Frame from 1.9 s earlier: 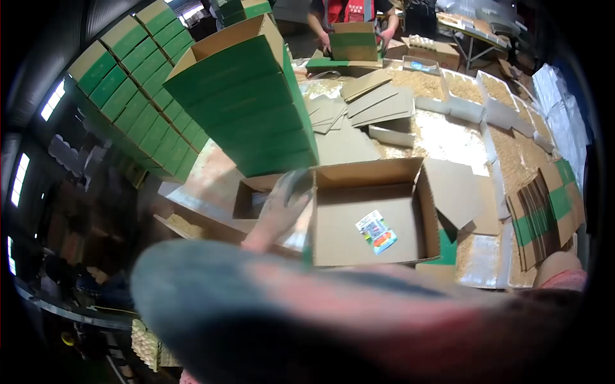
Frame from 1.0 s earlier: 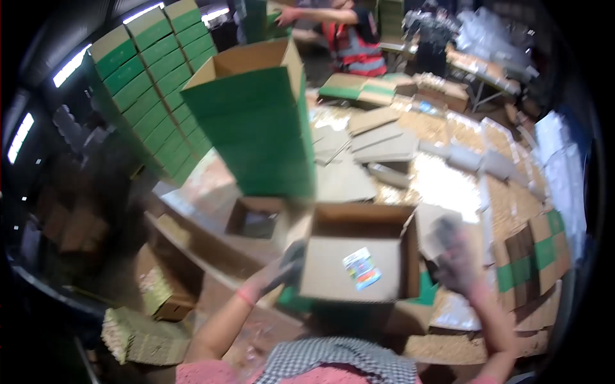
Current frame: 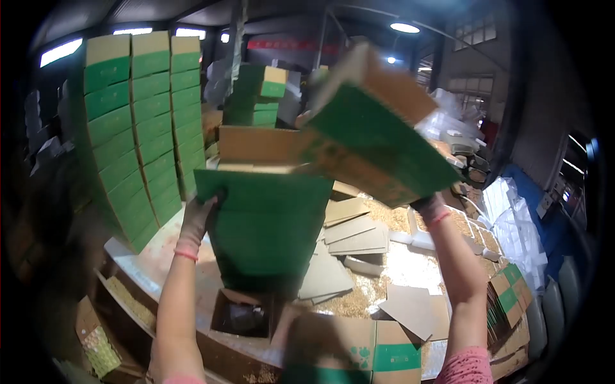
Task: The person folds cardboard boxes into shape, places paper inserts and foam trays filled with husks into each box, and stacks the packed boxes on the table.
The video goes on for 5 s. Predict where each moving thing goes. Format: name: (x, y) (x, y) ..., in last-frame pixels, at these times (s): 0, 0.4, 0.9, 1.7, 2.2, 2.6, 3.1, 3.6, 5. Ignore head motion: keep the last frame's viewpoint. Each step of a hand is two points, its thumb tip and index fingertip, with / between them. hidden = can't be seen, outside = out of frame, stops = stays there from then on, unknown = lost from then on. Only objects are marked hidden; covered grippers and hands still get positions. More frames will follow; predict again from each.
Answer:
green and brown cardboard box: (377, 134) (260, 135) stops
green and brown cardboard box: (360, 350) (360, 350) (368, 358) (480, 346) (470, 345) (460, 360) (467, 330) (391, 362) (444, 377)
left hand: (215, 195)/(211, 184) (210, 207)/(181, 188) (321, 336)/(301, 331) (420, 348)/(425, 314) (453, 332)/(465, 307) outside/(464, 364) (389, 340)/(386, 314) (361, 349)/(365, 331) (420, 332)/(433, 313)
right hand: (414, 161)/(398, 158) (346, 195)/(328, 190) (422, 333)/(418, 329) (483, 308)/(497, 285) (431, 361)/(432, 353) (449, 318)/(459, 294) (488, 336)/(484, 323) (498, 348)/(501, 349) (485, 334)/(474, 325)

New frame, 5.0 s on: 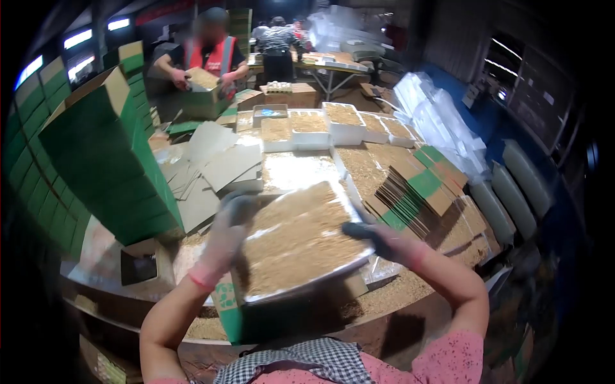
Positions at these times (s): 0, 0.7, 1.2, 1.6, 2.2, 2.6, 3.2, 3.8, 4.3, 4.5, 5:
green and brown cardboard box: (283, 288) (260, 262) (263, 256) (258, 264) (263, 262) (248, 260) (122, 55) (90, 86) stops
green and brown cardboard box: (334, 263) (334, 263) (334, 263) (334, 263) (334, 263) (334, 263) (334, 263) (334, 263) (273, 225) (329, 270) (318, 240)
white foam tray of husks: (298, 240) (266, 268) (266, 260) hidden hidden hidden hidden hidden hidden hidden hidden
thin cardboard insert sheet: hidden (352, 211) (343, 173) (257, 264) (266, 270) (254, 268) hidden hidden hidden hidden hidden
left hand: (238, 231)/(249, 206) (206, 248)/(209, 229) (204, 239)/(209, 226) (198, 251)/(201, 226) (197, 271)/(204, 268) (226, 275)/(203, 249) (58, 146)/(61, 140) (171, 243)/(161, 225) (186, 250)/(150, 235) (229, 260)/(225, 233) (232, 227)/(224, 187)
right hand: (348, 226)/(341, 216) (353, 225)/(373, 218) (352, 171)/(354, 169) (295, 284)/(272, 287) (305, 251)/(293, 225) (291, 240)/(299, 231) (162, 42)/(154, 55) (313, 193)/(333, 184) (352, 185)/(348, 163) (333, 212)/(333, 185) (292, 263)/(298, 259)

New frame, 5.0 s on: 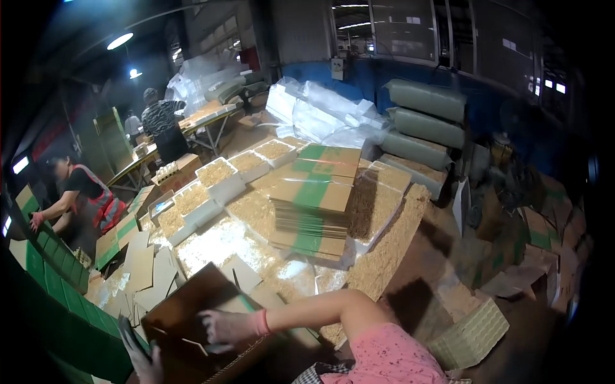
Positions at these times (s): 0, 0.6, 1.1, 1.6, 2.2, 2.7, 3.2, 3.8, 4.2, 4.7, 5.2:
green and brown cardboard box: (207, 326) (218, 348) (187, 333) (175, 326) (179, 326) (182, 351) (168, 350) (164, 348) (169, 344) (154, 348) (150, 374)
white foam tray of husks: hidden hidden hidden (262, 229) (263, 226) (239, 254) (196, 261) (180, 352) (183, 351) (176, 355) hidden
thin cardboard insert sheet: hidden hidden hidden (159, 285) (159, 285) (159, 285) (159, 285) (159, 285) (159, 285) (156, 296) (178, 370)
left hand: (150, 344)/(122, 320) (213, 341)/(189, 305) (144, 355)/(140, 340) (149, 353)/(142, 343) (147, 353)/(140, 344) (155, 369)/(149, 362) (147, 350)/(144, 334) (146, 373)/(141, 355) (146, 372)/(141, 362) (141, 364)/(141, 359) (141, 369)/(128, 355)
right hand: (217, 346)/(221, 339) (214, 294)/(211, 274) (181, 383)/(181, 374) (289, 260)/(304, 256) (280, 253)/(276, 240) (263, 267)/(261, 263) (239, 245)/(236, 251) (208, 337)/(211, 329) (161, 277)/(152, 268) (175, 286)/(176, 286) (209, 365)/(208, 367)

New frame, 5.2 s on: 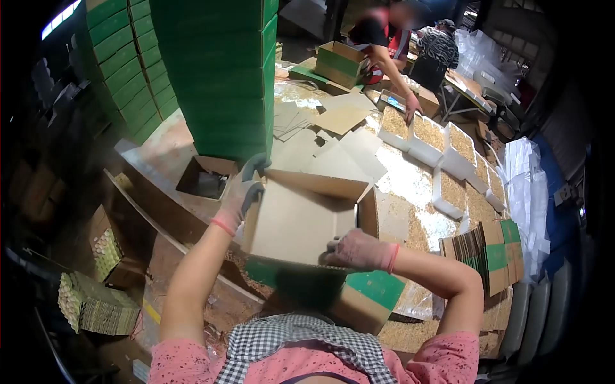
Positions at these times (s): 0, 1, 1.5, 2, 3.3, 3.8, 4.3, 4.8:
green and brown cardboard box: (307, 226) (317, 169) outside hidden outside stops
green and brown cardboard box: (365, 293) (365, 293) (365, 293) (365, 293) (387, 256) (365, 267) (398, 239) (354, 225)
thin cardboard insert sheet: (293, 226) (336, 190) hidden hidden hidden hidden hidden hidden
left hand: (263, 184)/(265, 159) (282, 185)/(277, 150) outside (224, 123)/(224, 101) (364, 223)/(379, 186) (386, 297)/(413, 270) (302, 194)/(310, 177) (300, 188)/(297, 177)
right hand: (332, 262)/(326, 260) (382, 204)/(381, 198) outside (405, 167)/(414, 155) (385, 266)/(387, 261) (397, 234)/(409, 216) (401, 262)/(402, 247) (462, 186)/(468, 194)

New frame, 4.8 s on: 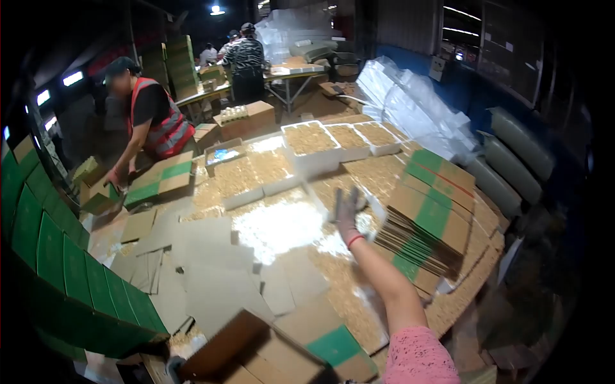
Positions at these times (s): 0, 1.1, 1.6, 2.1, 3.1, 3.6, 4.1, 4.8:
green and brown cardboard box: (255, 355) (259, 372) (261, 377) (251, 342) (252, 380) (249, 366) (249, 366) (244, 370)
white foam tray of husks: (336, 192) (301, 260) (243, 349) (261, 340) (272, 375) hidden hidden hidden
thin cardboard insert sheet: hidden hidden hidden hidden (176, 373) (211, 380) outside outside
left hand: (176, 382)/(172, 361) (189, 375)/(186, 355) (181, 379)/(170, 354) (179, 377)/(174, 365) (161, 371)/(153, 350) (133, 375)/(130, 376) (125, 372)/(126, 369) outside/(169, 373)
right hand: (336, 196)/(350, 192) (373, 301)/(362, 267) (285, 372)/(296, 363) (72, 322)/(62, 300) (239, 377)/outside outside/(249, 379) outside/(240, 382) (289, 369)/(267, 364)

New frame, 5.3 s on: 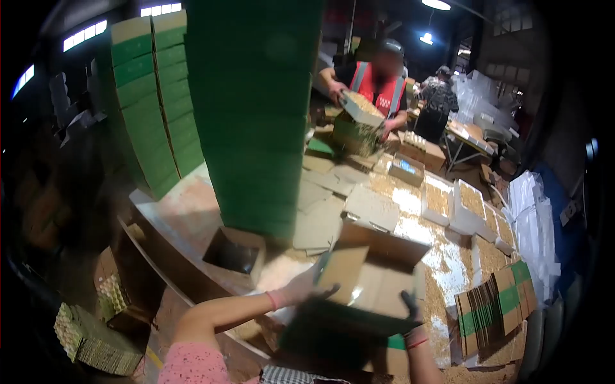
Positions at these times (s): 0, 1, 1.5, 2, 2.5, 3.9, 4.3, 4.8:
green and brown cardboard box: (252, 154) (252, 154) (247, 131) (245, 119) (228, 112) hidden hidden hidden
green and brown cardboard box: (252, 110) (252, 110) (242, 96) (237, 88) (227, 93) hidden hidden hidden
green and brown cardboard box: (252, 53) (252, 53) (231, 59) (221, 62) hidden hidden hidden hidden
green and brown cardboard box: (370, 283) (259, 11) hidden hidden hidden hidden hidden hidden
green and brown cardboard box: (384, 355) (384, 355) (384, 355) (384, 355) (384, 355) (354, 335) (355, 328) (374, 334)
stack of green boxes: (258, 202) (258, 202) (242, 179) (232, 165) (217, 138) (226, 132) hidden hidden
small brown box of leaflets: (234, 253) (234, 253) (234, 253) (234, 253) (234, 253) (248, 269) (269, 270) (269, 270)
left hand: (336, 286)/(327, 249) outside unknown
right hand: (403, 296)/(407, 282) (319, 23)/(313, 19) unknown

